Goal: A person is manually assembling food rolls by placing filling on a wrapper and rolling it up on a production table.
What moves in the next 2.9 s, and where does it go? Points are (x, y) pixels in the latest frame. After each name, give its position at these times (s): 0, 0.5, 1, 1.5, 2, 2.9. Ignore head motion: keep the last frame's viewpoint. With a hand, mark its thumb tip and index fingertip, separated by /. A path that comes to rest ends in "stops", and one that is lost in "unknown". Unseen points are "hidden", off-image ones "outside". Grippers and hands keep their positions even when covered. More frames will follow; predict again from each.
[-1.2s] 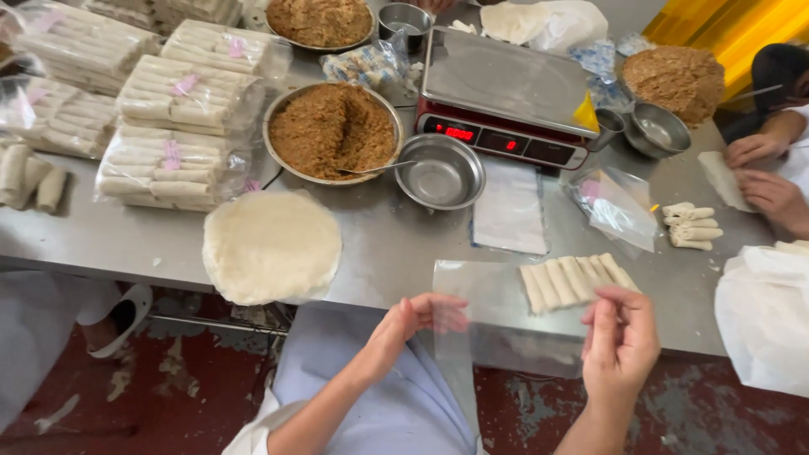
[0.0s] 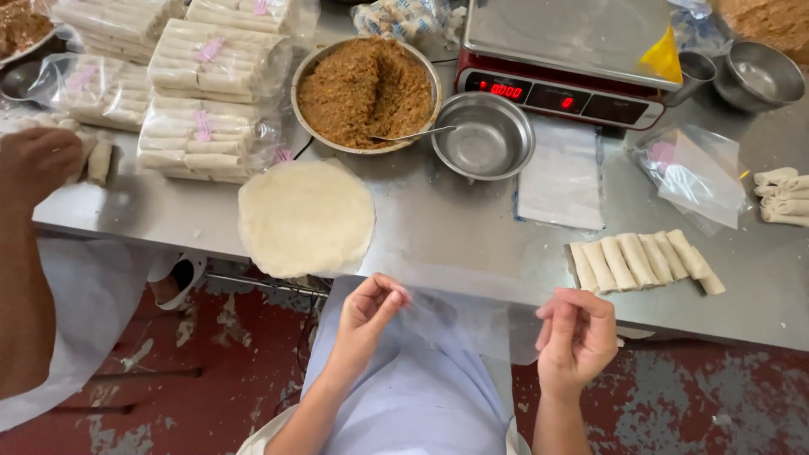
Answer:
clear empty plastic bag: (464, 316) (274, 207) (380, 225) (387, 222) (397, 222) (391, 237)
left hand: (399, 293)/(403, 297) (301, 246)/(282, 254) (434, 270)/(426, 263) (434, 254)/(425, 254) (467, 265)/(483, 261) (468, 261)/(421, 247)
right hand: (569, 301)/(558, 298) (480, 277)/(478, 262) (434, 255)/(449, 251) (441, 263)/(444, 266) (461, 279)/(452, 277) (422, 282)/(406, 248)

